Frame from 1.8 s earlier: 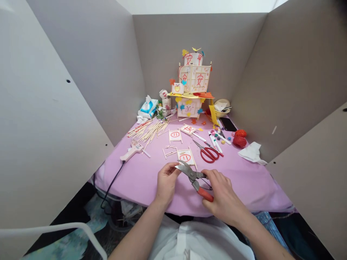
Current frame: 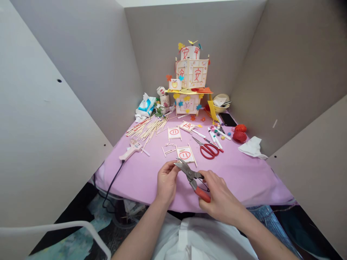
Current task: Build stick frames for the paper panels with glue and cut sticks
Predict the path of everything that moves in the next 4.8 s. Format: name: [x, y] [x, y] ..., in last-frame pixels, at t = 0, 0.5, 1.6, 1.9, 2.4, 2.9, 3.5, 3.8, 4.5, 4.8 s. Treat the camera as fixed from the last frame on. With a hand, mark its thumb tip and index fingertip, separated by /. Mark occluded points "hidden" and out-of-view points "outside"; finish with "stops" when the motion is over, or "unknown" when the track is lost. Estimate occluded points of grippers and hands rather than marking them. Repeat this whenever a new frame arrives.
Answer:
red-handled pruning shears: [192, 178] [191, 178] [192, 179] [192, 180] [192, 182] [192, 184] [209, 168] [205, 163] [211, 161] [209, 162]
short wooden stick piece: [176, 164] [175, 164] [177, 165] [176, 166] [176, 168] [177, 169] [184, 167] [191, 173] [192, 163] [189, 164]
left hand: [180, 165]/[179, 162] [180, 166]/[178, 164] [182, 166]/[180, 164] [182, 167]/[180, 164] [181, 169]/[180, 167] [180, 171]/[181, 170] [187, 170]/[185, 167] [194, 176]/[193, 176] [194, 170]/[193, 165] [192, 165]/[195, 163]
right hand: [206, 197]/[196, 177] [204, 197]/[195, 181] [205, 198]/[197, 182] [206, 200]/[197, 183] [205, 203]/[196, 185] [208, 205]/[201, 194] [205, 182]/[205, 176] [196, 175]/[199, 168] [197, 163]/[202, 161] [193, 165]/[199, 165]

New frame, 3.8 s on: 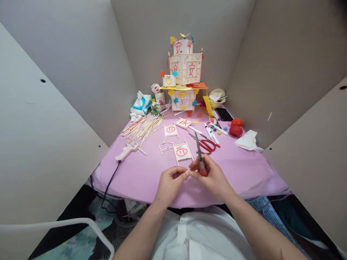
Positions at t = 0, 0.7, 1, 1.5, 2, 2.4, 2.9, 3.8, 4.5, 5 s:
red-handled pruning shears: [201, 159] [206, 157] [204, 158] [202, 158] [205, 161] [199, 159] [189, 164] [183, 169] [187, 169] [208, 161]
short wooden stick piece: [187, 170] [188, 160] [184, 161] [185, 165] [188, 168] [175, 157] [170, 154] [171, 159] [175, 158] [176, 157]
left hand: [190, 173]/[189, 172] [189, 167]/[188, 162] [188, 162]/[190, 160] [185, 163]/[185, 164] [191, 170]/[192, 171] [177, 158]/[177, 157] [172, 155]/[172, 154] [174, 160]/[177, 159] [177, 159]/[180, 158] [177, 156]/[178, 156]
right hand: [191, 172]/[195, 165] [192, 160]/[197, 157] [188, 162]/[195, 161] [188, 169]/[196, 160] [190, 173]/[199, 162] [190, 172]/[196, 158] [191, 179]/[192, 168] [190, 181]/[192, 175] [195, 181]/[194, 176] [209, 173]/[209, 168]

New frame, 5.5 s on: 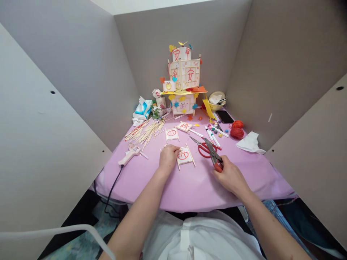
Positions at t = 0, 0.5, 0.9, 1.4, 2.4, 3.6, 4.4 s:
red-handled pruning shears: [215, 157] [231, 156] [221, 163] [220, 162] [218, 161] [233, 153] [230, 155]
short wooden stick piece: hidden hidden hidden hidden hidden [175, 161] [175, 173]
short wooden stick piece: hidden hidden hidden hidden hidden [177, 159] [178, 171]
left hand: [179, 150]/[182, 149] [155, 144]/[154, 143] [159, 145]/[159, 143] unknown
right hand: [217, 169]/[219, 165] [218, 161]/[221, 155] [213, 172]/[215, 155] [213, 172]/[214, 157] [211, 172]/[213, 157] [230, 163]/[239, 152] [227, 162]/[237, 154]

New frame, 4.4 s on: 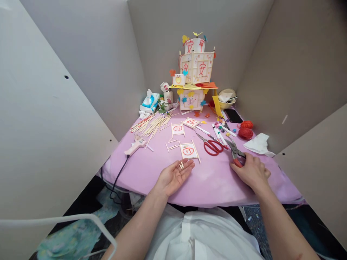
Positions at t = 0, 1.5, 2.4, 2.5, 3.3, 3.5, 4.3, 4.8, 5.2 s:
short wooden stick piece: [180, 167] [193, 169] [194, 173] [195, 174] [198, 180] [196, 173] [198, 172] [159, 163] [120, 154]
short wooden stick piece: [183, 165] [192, 172] hidden hidden hidden hidden hidden hidden hidden
left hand: [181, 162]/[187, 160] [192, 167]/[192, 164] [194, 171]/[194, 170] [194, 171]/[195, 170] [198, 175]/[197, 178] [196, 172]/[197, 171] [196, 170]/[198, 172] [165, 162]/[164, 162] [122, 156]/[121, 151]
right hand: [232, 161]/[243, 154] [196, 171]/[194, 170] [197, 172]/[196, 176] [197, 172]/[195, 175] [197, 179]/[200, 181] [197, 174]/[200, 178] [201, 171]/[201, 174] [204, 170]/[202, 182] [140, 194]/[134, 189]

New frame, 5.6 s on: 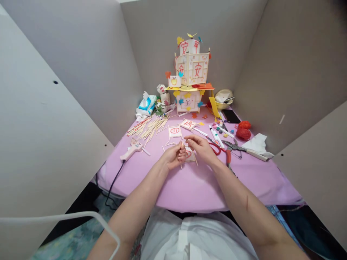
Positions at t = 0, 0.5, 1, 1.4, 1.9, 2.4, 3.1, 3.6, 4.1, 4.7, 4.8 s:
short wooden stick piece: [183, 145] [182, 147] [184, 147] [184, 149] [184, 149] [184, 149] hidden hidden hidden [171, 149] [171, 150]
left hand: [184, 141]/[182, 149] [184, 143]/[185, 149] [185, 148]/[186, 151] [186, 149]/[184, 153] [186, 150]/[184, 152] [185, 149]/[183, 153] [160, 143]/[158, 146] [157, 139]/[155, 137] [154, 139]/[156, 140] [164, 137]/[173, 139] [164, 137]/[174, 139]
right hand: [188, 141]/[184, 140] [186, 143]/[185, 145] [186, 145]/[184, 146] [187, 146]/[184, 147] [187, 146]/[184, 146] [186, 147]/[183, 147] [191, 140]/[190, 142] [183, 141]/[181, 141] [170, 137]/[169, 138] [172, 151]/[169, 151] [173, 153]/[169, 152]

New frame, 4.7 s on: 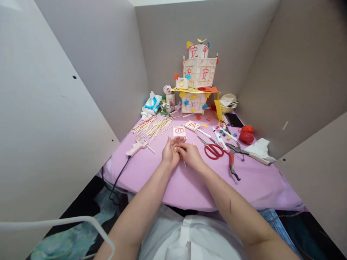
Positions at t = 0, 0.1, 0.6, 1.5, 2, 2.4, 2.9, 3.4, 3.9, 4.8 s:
short wooden stick piece: [176, 148] [176, 149] [182, 149] [182, 146] [182, 146] [186, 144] [183, 146] [183, 145] [183, 145] [200, 153]
short wooden stick piece: [177, 150] [177, 151] [182, 151] [183, 147] [183, 147] [187, 146] [184, 147] [183, 146] [183, 146] hidden
left hand: [170, 136]/[179, 138] [170, 136]/[179, 138] [185, 142]/[184, 141] [182, 144]/[182, 143] [183, 145]/[182, 144] [185, 145]/[185, 144] [184, 145]/[184, 144] [183, 145]/[184, 144] [184, 146]/[184, 144] [200, 153]/[200, 153]
right hand: [178, 150]/[174, 150] [178, 152]/[174, 151] [182, 145]/[181, 145] [186, 146]/[185, 144] [185, 147]/[183, 144] [189, 142]/[186, 141] [186, 148]/[184, 143] [185, 147]/[183, 144] [185, 147]/[183, 144] [247, 153]/[245, 153]

